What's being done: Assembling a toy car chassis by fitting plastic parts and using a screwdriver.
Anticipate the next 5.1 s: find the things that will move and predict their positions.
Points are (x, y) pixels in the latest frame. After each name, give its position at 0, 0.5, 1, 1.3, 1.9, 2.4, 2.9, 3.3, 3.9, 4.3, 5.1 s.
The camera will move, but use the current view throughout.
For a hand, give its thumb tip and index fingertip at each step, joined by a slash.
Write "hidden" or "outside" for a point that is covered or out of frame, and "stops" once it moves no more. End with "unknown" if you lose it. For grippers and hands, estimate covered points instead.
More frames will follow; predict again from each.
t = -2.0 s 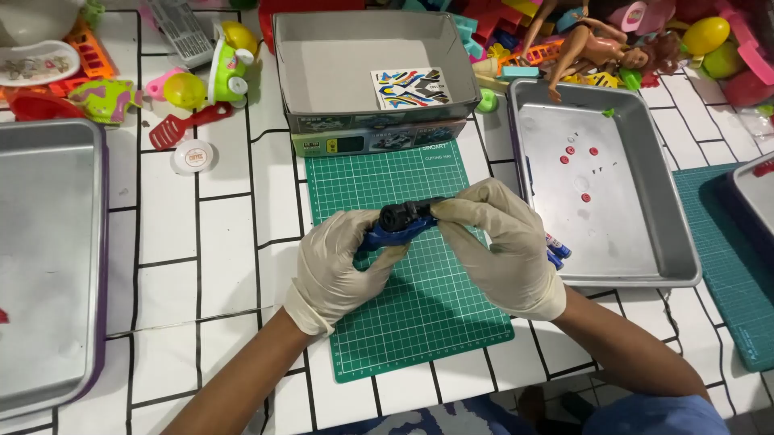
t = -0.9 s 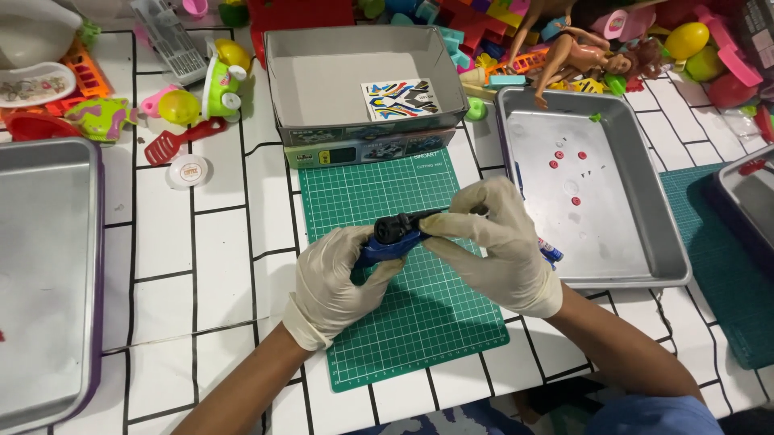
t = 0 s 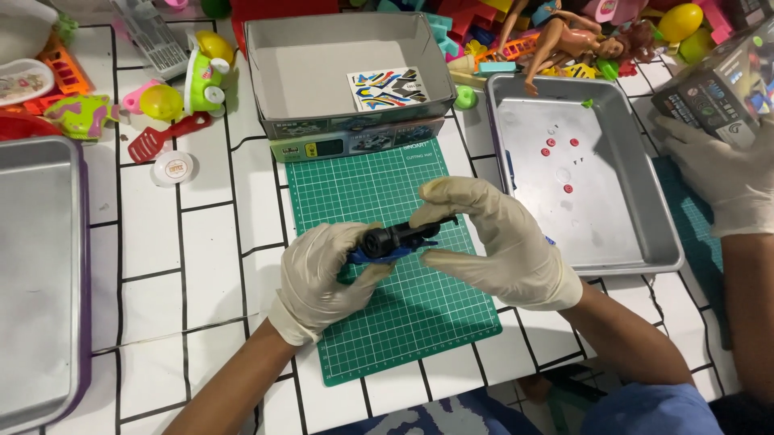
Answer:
blue toy car: (389, 244) (397, 266) (389, 247) (356, 209) (363, 232) (367, 245) (372, 259) stops
small red roller: (567, 188) (567, 188) (567, 188) hidden hidden hidden (439, 231) (428, 227) (430, 223) (430, 223) (421, 211)
small red roller: (545, 152) (545, 152) (545, 152) (545, 152) (545, 152) (545, 152) (545, 152) (545, 152) (545, 152) (545, 152) (487, 203)
left hand: (392, 254)/(379, 232) (400, 267)/(384, 241) (394, 254)/(380, 230) (376, 222)/(361, 227) (366, 232)/(338, 201) (374, 290)/(364, 221) (379, 303)/(366, 203) (379, 298)/(361, 208) (379, 302)/(363, 211) (380, 296)/(367, 214) (376, 300)/(364, 218)
right hand: (419, 256)/(425, 194) (434, 248)/(413, 225) (426, 255)/(428, 216) (518, 163)/(526, 127) (575, 191)/(566, 178) (595, 167)/(592, 166) (437, 233)/(435, 219) (427, 233)/(427, 219) (426, 228)/(428, 219) (426, 230)/(428, 218) (549, 153)/(545, 142)

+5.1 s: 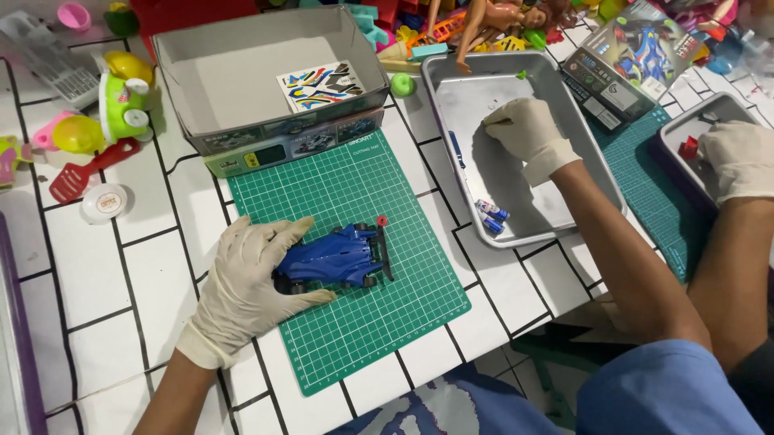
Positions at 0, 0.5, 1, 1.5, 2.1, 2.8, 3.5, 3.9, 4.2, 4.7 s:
blue toy car: (327, 257) (315, 244) (317, 242) (320, 242) (328, 251) (349, 264) stops
small red roller: (432, 185) (383, 239) (380, 237) (383, 250) (407, 279) stops
small red roller: (512, 113) (512, 113) (512, 113) (512, 113) hidden hidden (280, 244) stops
left hand: (339, 298)/(312, 219) (334, 273)/(297, 208) (334, 269)/(295, 203) (327, 265)/(299, 207) (333, 292)/(309, 225) (314, 302)/(276, 207) (316, 314)/(276, 219) (313, 317)/(277, 215) (311, 311)/(279, 216) (311, 320)/(284, 213)
right hand: (490, 127)/(484, 117) (387, 240)/(380, 232) (382, 239)/(378, 230) (379, 255)/(375, 242) (524, 119)/(512, 111) (530, 95)/(517, 94) (289, 241)/(276, 233) stops

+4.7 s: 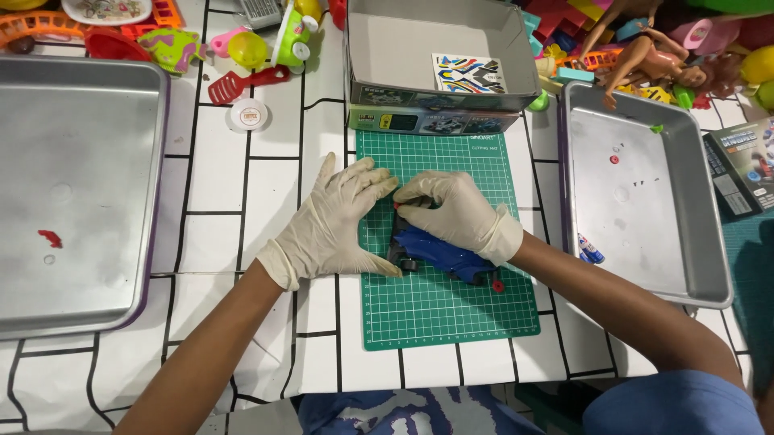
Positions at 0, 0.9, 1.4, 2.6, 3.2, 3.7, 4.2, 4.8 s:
blue toy car: (440, 251) (440, 251) (473, 225) (475, 219) stops
small red roller: (487, 193) (487, 193) (521, 192) (515, 189) stops
small red roller: (497, 285) (497, 285) (537, 245) stops
small red roller: (397, 204) (427, 202) stops
small red roller: (614, 158) hidden hidden (434, 262) (433, 264) hidden hidden (434, 263)
left hand: (392, 287)/(404, 180) (406, 292)/(433, 190) (450, 279)/(452, 185) (427, 286)/(431, 181) (429, 284)/(430, 181) (429, 286)/(432, 182) (427, 284)/(435, 189) (427, 285)/(436, 189)
right hand: (400, 208)/(393, 199) (621, 164)/(611, 158) (627, 154)/(618, 147) (438, 266)/(433, 259) stops

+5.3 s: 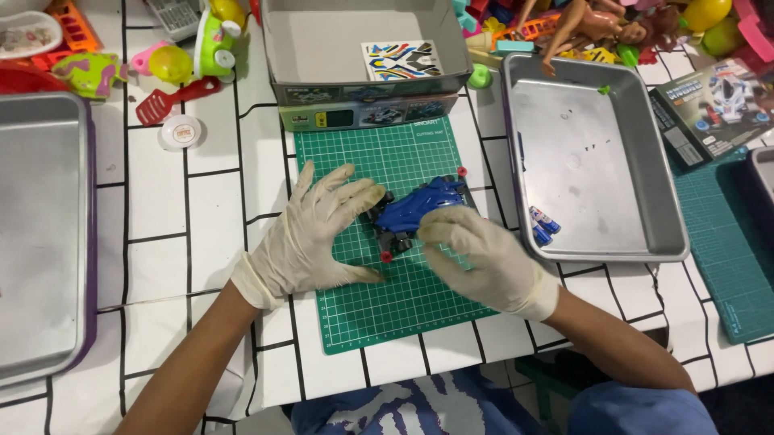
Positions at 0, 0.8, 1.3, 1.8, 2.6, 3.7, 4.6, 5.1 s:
blue toy car: (418, 208) (430, 210) (377, 224) (385, 237) stops
small red roller: (461, 172) (466, 171) (418, 185) (429, 209) stops
small red roller: (484, 221) (493, 221) (441, 239) (432, 268) stops
small red roller: (386, 256) (388, 262) (330, 277) hidden hidden hidden hidden hidden
blue and white battery: (545, 220) (545, 220) (545, 220) (545, 220) (545, 220) (545, 220) (545, 220) (596, 142)
blue and white battery: (539, 232) (539, 232) (539, 232) (539, 232) (539, 232) (539, 232) (539, 232) (606, 158)
left hand: (384, 291)/(380, 190) (447, 237)/(429, 187) (388, 254)/(377, 205) (382, 275)/(387, 205) (402, 272)/(380, 208) stops
right hand: (427, 246)/(423, 238) (602, 145)/(591, 145) (597, 146)/(592, 146) (486, 182)/(482, 175) (433, 209)/(430, 204) (427, 211)/(429, 207) (456, 205)/(449, 189) (640, 169)/(606, 155)

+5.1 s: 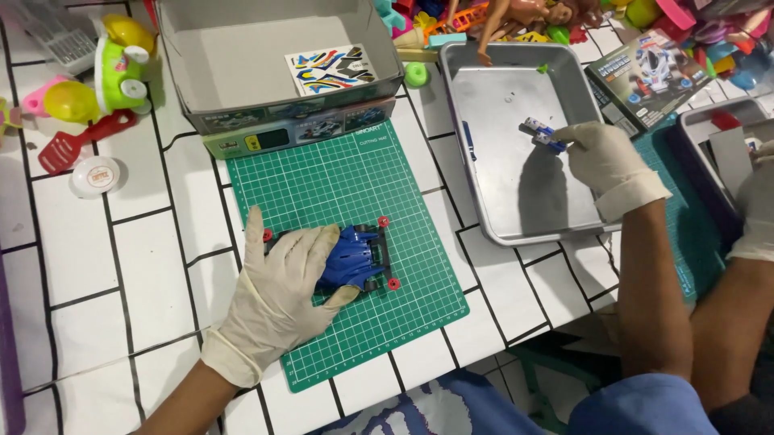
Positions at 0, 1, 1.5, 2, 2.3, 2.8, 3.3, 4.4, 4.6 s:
blue and white battery: (539, 128) (539, 74) stops
blue and white battery: (550, 143) (546, 123) stops
right hand: (584, 149)/(551, 138) (535, 128)/(534, 126) (398, 264)/(396, 264) (397, 282)/(393, 280) stops

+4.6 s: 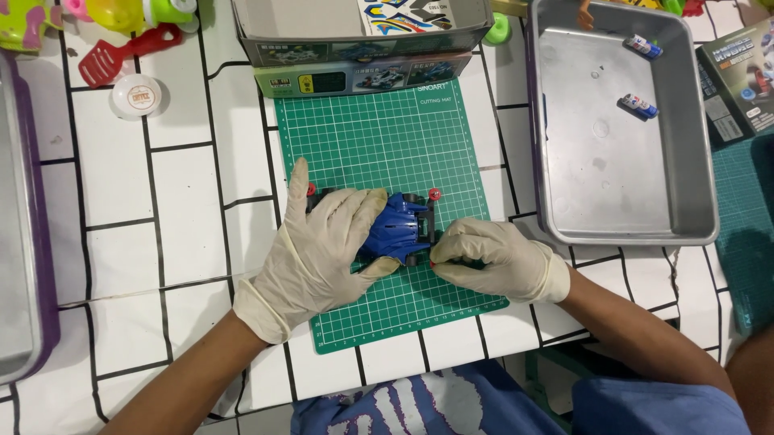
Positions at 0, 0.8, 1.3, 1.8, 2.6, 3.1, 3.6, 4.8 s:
left hand: (407, 263)/(381, 190) (407, 263)/(382, 192) (402, 261)/(382, 190) (406, 259)/(387, 193) (426, 314)/(395, 239) (435, 340)/(387, 263) (430, 333)/(390, 266) (431, 335)/(386, 271)
right hand: (435, 266)/(439, 262) (447, 260)/(439, 263) (517, 230)/(512, 223) (621, 67)/(612, 77) (416, 163)/(406, 160) (307, 186)/(299, 185) (312, 191)/(303, 192) (311, 193)/(311, 196)

